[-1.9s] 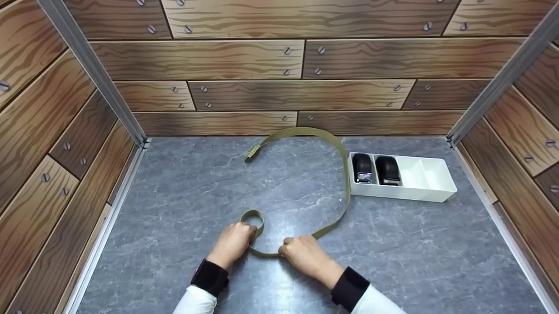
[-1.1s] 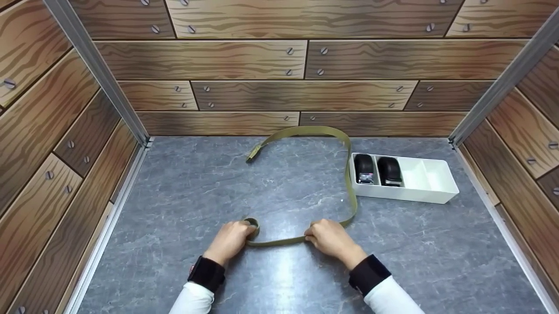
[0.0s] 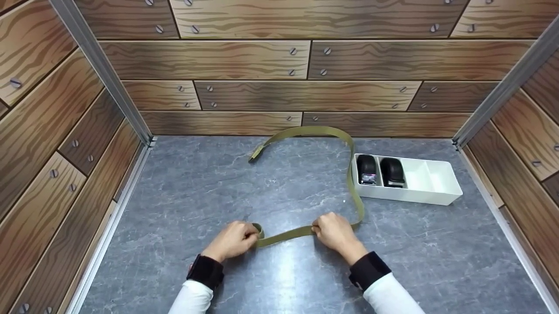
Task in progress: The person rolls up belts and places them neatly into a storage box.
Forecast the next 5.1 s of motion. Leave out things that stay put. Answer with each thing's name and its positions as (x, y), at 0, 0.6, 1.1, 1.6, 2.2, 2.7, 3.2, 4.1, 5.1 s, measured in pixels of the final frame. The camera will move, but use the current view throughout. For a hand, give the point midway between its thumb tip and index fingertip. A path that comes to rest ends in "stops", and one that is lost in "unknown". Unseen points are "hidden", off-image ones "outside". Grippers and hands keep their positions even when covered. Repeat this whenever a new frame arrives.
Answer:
olive green canvas belt: (355, 194) (355, 194) (355, 194) (354, 192) (354, 192) (354, 194) (354, 197) (351, 202) (336, 212)
left hand: (268, 240) (274, 240) (275, 242) (276, 238) (270, 230) stops
right hand: (321, 231) (298, 235) (283, 237) (281, 239) (279, 242) (286, 240) stops

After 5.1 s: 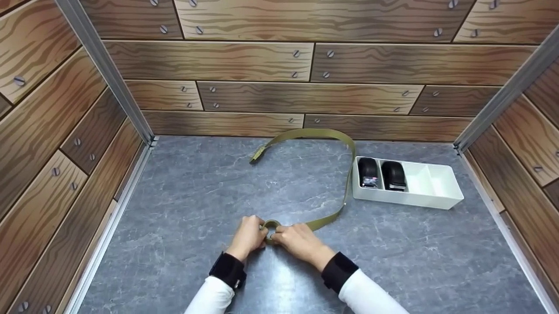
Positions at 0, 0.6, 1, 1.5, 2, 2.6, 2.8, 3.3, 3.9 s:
olive green canvas belt: (337, 215) (321, 211) (314, 209) (310, 211) (316, 215) (314, 215) (310, 214) (306, 212) (302, 208)

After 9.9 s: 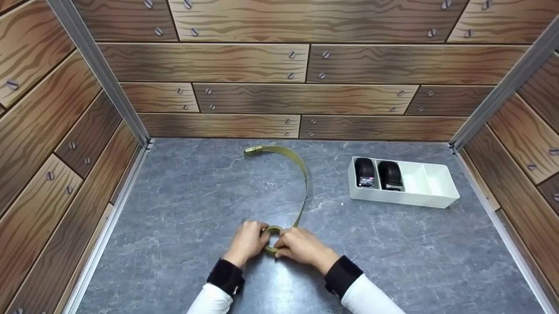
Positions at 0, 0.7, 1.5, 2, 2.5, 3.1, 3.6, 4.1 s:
olive green canvas belt: (298, 220) (280, 229) stops

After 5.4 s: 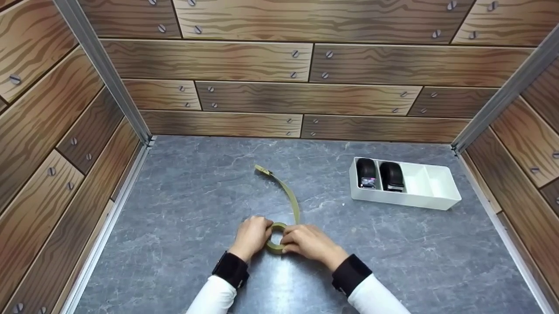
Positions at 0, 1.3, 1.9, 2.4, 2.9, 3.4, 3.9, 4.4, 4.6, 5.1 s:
olive green canvas belt: (279, 229) (276, 243) (273, 245) (271, 247) (269, 242) (271, 239) (274, 236) (278, 234) stops
right hand: (289, 250) (324, 223) (289, 257) (286, 245) (287, 245) (287, 248) (287, 246) stops

